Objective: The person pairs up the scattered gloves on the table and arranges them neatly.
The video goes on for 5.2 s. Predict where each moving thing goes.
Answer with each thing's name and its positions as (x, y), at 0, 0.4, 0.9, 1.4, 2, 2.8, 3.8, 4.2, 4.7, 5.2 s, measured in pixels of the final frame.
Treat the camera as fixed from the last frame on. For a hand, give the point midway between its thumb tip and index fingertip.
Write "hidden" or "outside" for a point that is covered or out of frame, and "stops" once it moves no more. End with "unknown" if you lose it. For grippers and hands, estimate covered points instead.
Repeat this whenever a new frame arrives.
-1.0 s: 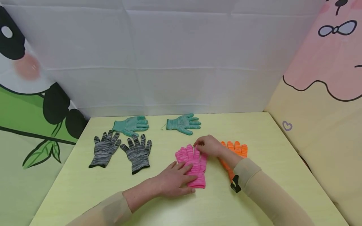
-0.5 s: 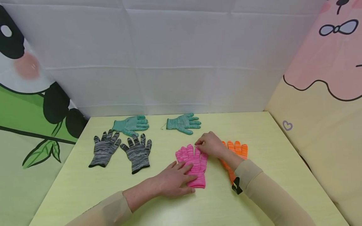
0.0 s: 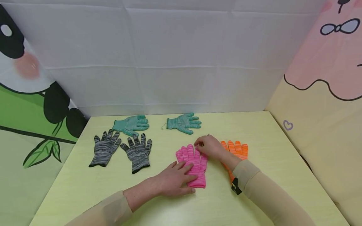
right hand: (190, 146) (188, 144) (185, 146) (188, 145) (185, 148) (179, 149) (173, 151) (172, 152) (180, 143) (193, 158)

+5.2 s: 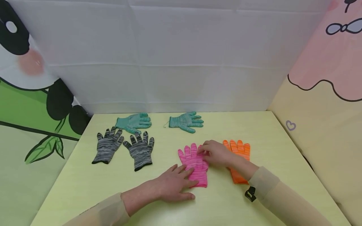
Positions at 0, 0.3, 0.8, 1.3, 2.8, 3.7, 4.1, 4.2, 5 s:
right hand: (195, 157) (200, 165) (200, 168) (200, 169) (201, 167) (210, 146) (210, 145) (210, 146) (207, 141)

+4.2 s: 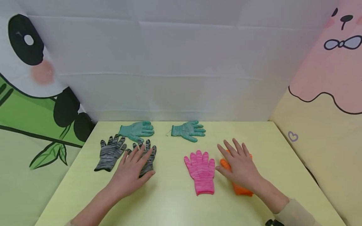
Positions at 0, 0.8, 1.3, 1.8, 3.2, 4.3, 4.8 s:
gray and black striped glove: (145, 158) (145, 158) (145, 158) (145, 158) (142, 160) (147, 155) (170, 150)
left hand: (149, 160) (128, 163) (121, 164) (109, 162) (105, 165) (105, 166) (112, 165)
right hand: (212, 156) (210, 151) (186, 149) (163, 153) (147, 149) (151, 150) (168, 144)

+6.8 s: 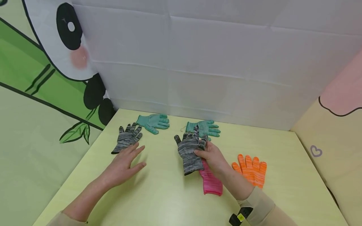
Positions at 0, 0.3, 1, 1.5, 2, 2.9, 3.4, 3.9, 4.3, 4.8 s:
gray and black striped glove: (191, 152) (189, 153) (174, 162) (169, 165) (171, 167) stops
right hand: (193, 145) (189, 147) (173, 155) (168, 160) (172, 161) (183, 153) (166, 170) (165, 172) (172, 166) (184, 160)

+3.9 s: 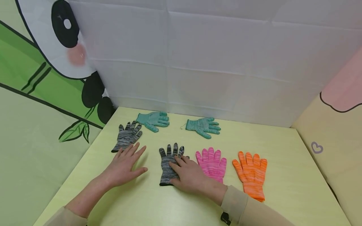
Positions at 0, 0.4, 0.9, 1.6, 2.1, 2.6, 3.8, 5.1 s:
left hand: (141, 157) (141, 155) (138, 150) (124, 136) (115, 130) (116, 132) (116, 132) (115, 138)
right hand: (164, 170) (172, 163) (184, 158) (191, 157) (179, 170) (171, 180) (176, 168) (175, 168)

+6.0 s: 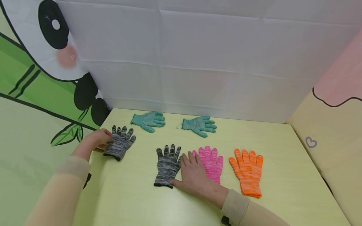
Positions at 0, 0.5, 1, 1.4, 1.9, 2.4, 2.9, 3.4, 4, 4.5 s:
gray and black striped glove: (119, 144) (123, 139) (125, 133) (130, 130) (142, 136) (150, 140) (156, 146) (162, 154) (168, 161) (168, 165)
left hand: (107, 139) (111, 134) (115, 127) (118, 124) (130, 130) (137, 134) (142, 139) (149, 146) (154, 153) (156, 156)

